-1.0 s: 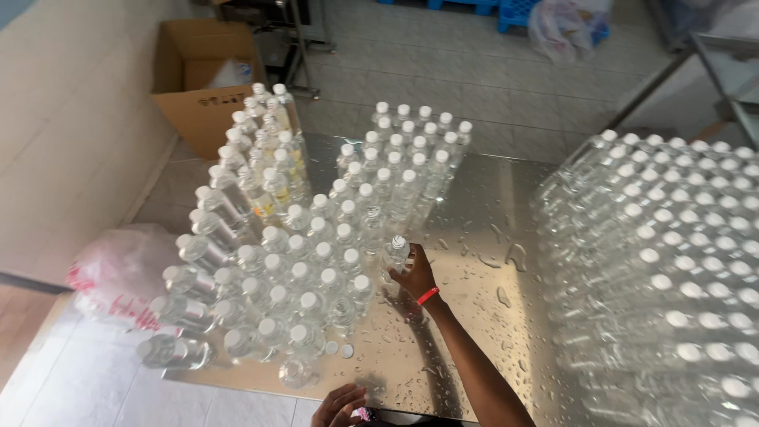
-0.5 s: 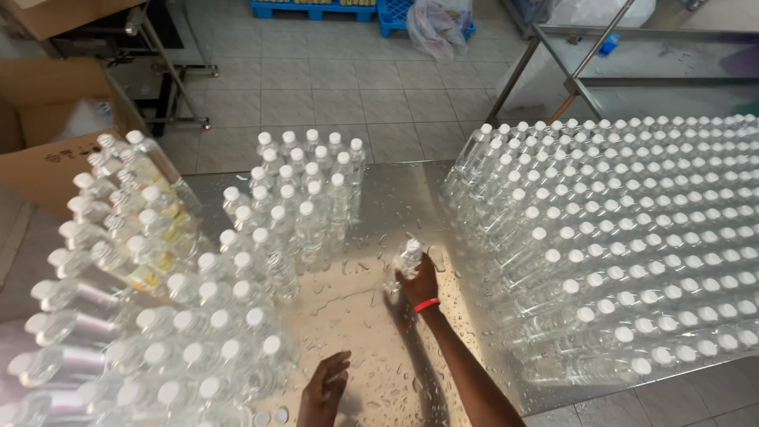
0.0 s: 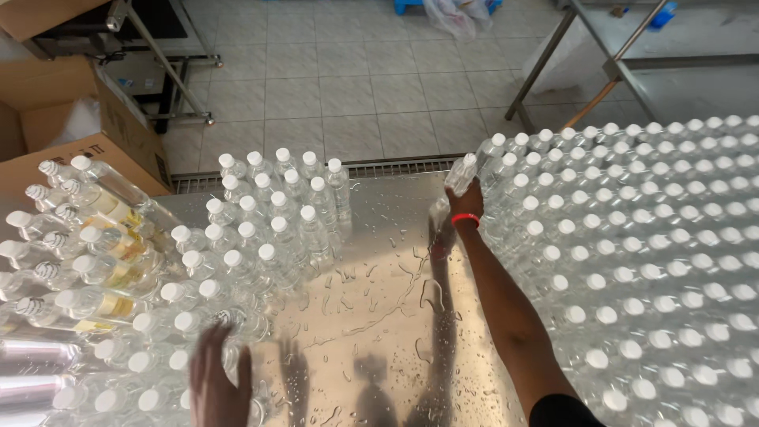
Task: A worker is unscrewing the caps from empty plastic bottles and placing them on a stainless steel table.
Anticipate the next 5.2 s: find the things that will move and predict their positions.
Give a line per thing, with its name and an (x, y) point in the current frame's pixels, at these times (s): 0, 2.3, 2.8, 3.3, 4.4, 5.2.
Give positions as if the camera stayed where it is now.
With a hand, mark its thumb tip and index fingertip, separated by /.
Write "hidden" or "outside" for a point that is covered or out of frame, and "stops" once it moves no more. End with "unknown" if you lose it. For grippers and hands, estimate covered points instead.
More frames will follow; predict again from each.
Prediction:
clear plastic bottle with patterned cap: (457, 184) (458, 164) stops
clear plastic bottle with white cap: (317, 238) (317, 238) (344, 245) (377, 362) outside outside
right hand: (443, 187)/(477, 176) (356, 244)/(367, 222) (333, 265)/(345, 242) (365, 370)/(360, 373) outside outside

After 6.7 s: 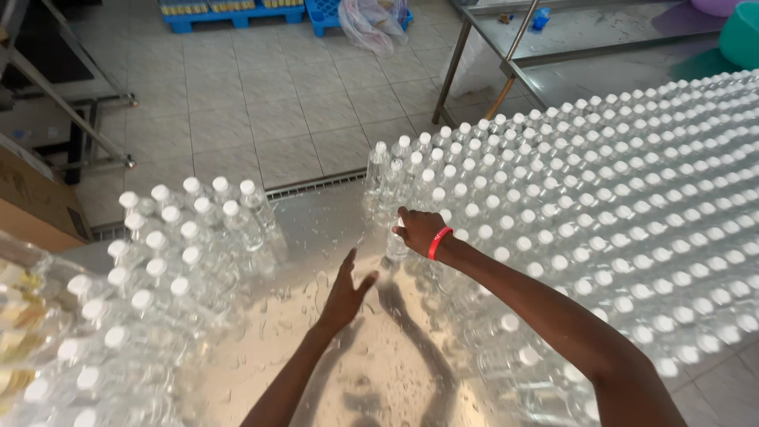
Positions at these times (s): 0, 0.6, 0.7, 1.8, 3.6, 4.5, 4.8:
clear plastic bottle with white cap: (397, 240) (401, 210) stops
clear plastic bottle with white cap: (245, 234) (245, 234) (245, 234) (245, 234) (314, 409) outside outside
left hand: (379, 279)/(355, 256) (365, 159)/(364, 160) (373, 157)/(369, 157) (372, 158)/(361, 159) outside outside outside
right hand: (392, 234)/(400, 221) (390, 185)/(398, 168) (382, 180)/(390, 166) (394, 205)/(393, 191) (302, 413)/(301, 415) outside outside

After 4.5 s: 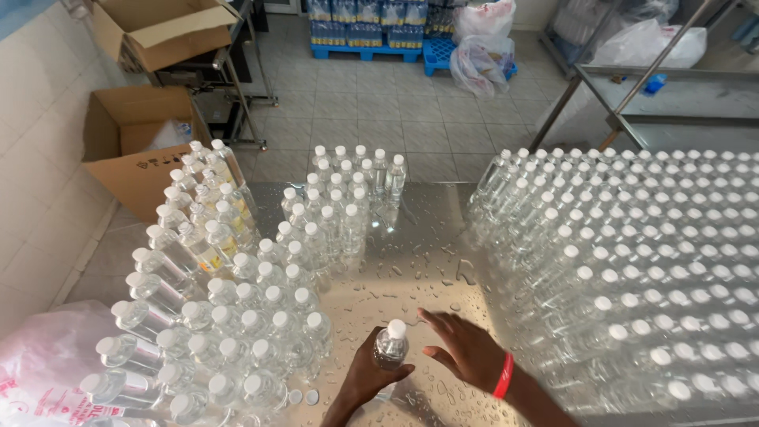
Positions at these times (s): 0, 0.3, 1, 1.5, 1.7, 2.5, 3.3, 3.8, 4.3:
clear plastic bottle with white cap: (389, 349) (407, 367) (421, 385) (419, 374) (440, 346) (516, 222) stops
clear plastic bottle with white cap: (352, 235) (352, 235) (352, 235) (352, 235) (352, 235) (352, 235) (363, 246) (408, 342) (401, 337)
left hand: (414, 373)/(398, 342) (422, 397)/(414, 359) (429, 414)/(420, 385) (427, 406)/(453, 371) (436, 366)/(469, 349) (410, 359)/(389, 330) (376, 414)/(358, 392) (376, 412)/(368, 386) (399, 370)/(376, 345)
right hand: (426, 357)/(422, 317) (420, 375)/(430, 354) (435, 376)/(444, 367) (461, 401)/(468, 414) (485, 359)/(475, 399) (515, 212)/(525, 207) (349, 255)/(369, 231) (398, 335)/(396, 339) (386, 365)/(403, 330)

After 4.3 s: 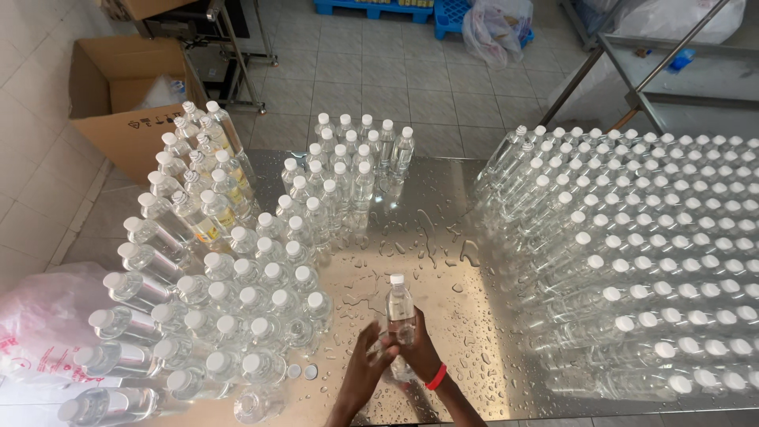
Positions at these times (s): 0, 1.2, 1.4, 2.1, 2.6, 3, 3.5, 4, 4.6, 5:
clear plastic bottle with white cap: (401, 320) (421, 377) (418, 361) (463, 366) (481, 313) (513, 248) (527, 222) stops
clear plastic bottle with white cap: (362, 193) (362, 193) (362, 193) (362, 193) (362, 193) (362, 193) (362, 193) (364, 193) (406, 317) (406, 324)
left hand: (399, 354)/(375, 327) (424, 409)/(421, 380) (428, 383)/(429, 346) (483, 398)/(501, 368) (482, 334)/(517, 310) (511, 283)/(497, 235) (408, 382)/(392, 349) (364, 413)/(343, 386) (354, 402)/(349, 368) (373, 409)/(369, 378)
right hand: (385, 348)/(403, 312) (440, 383)/(452, 364) (458, 335)/(475, 356) (495, 360)/(501, 347) (526, 327)/(540, 349) (517, 237)/(524, 235) (538, 214)/(535, 195) (347, 198)/(374, 176) (398, 319)/(397, 318) (399, 326)/(400, 323)

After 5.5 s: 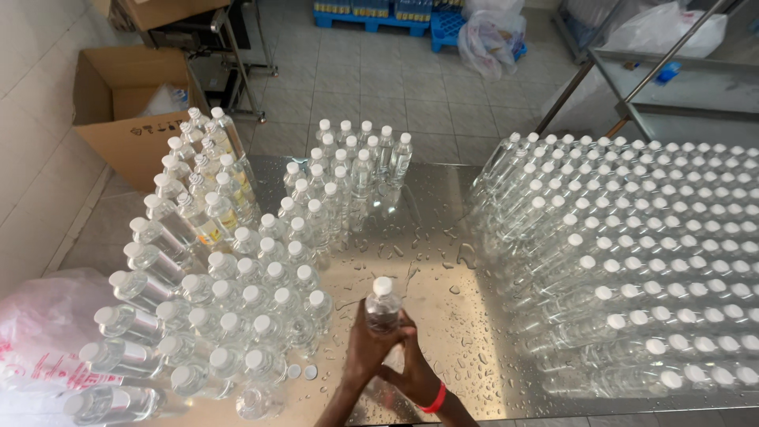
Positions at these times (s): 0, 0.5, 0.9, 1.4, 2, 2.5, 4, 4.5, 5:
clear plastic bottle with white cap: (382, 316) (407, 349) (417, 368) (454, 361) (467, 325) (494, 290) (530, 242) stops
clear plastic bottle with white cap: (362, 179) (362, 179) (362, 179) (362, 179) (362, 179) (362, 179) (400, 236) (404, 338) (371, 351)
left hand: (414, 340)/(382, 306) (421, 383)/(411, 344) (425, 397)/(421, 368) (454, 395)/(446, 370) (475, 338)/(499, 326) (513, 307)/(515, 282) unknown
right hand: (371, 374)/(396, 314) (431, 354)/(426, 331) (433, 382)/(442, 332) (466, 363)/(478, 348) (506, 355)/(518, 371) (527, 299)/(522, 289) (400, 227)/(402, 226) (398, 334)/(394, 331) (408, 352)/(404, 324)

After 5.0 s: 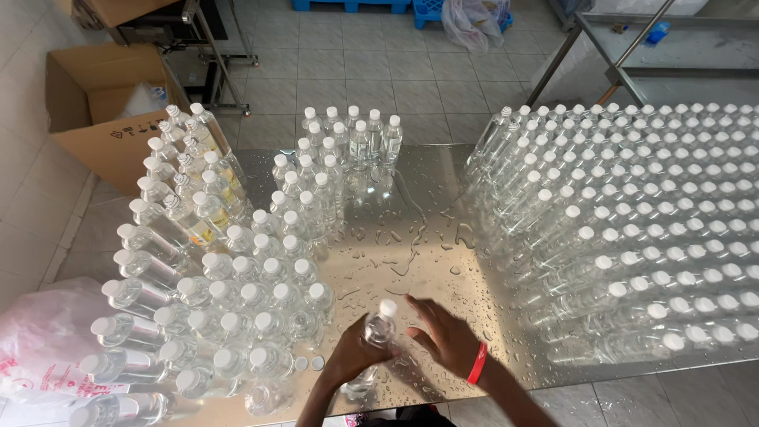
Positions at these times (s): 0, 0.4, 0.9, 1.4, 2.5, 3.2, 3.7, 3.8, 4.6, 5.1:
clear plastic bottle with white cap: (375, 338) (402, 355) (401, 363) (427, 355) (538, 242) stops
clear plastic bottle with white cap: (325, 204) (325, 204) (325, 204) (325, 204) (325, 204) (326, 208) (372, 233) (380, 247) (413, 310) (399, 308)
left hand: (400, 360)/(384, 324) (404, 381)/(398, 347) (416, 393)/(409, 358) (438, 379)/(434, 338) (401, 341)/(397, 324) unknown
right hand: (412, 337)/(405, 310) (417, 339)/(444, 370) (433, 337)/(453, 355) (459, 331)/(477, 360) (536, 240)/(549, 232) (321, 211)/(333, 177) (350, 243)/(376, 220) (368, 250)/(386, 235) (404, 311)/(403, 307) (406, 359)/(403, 313)

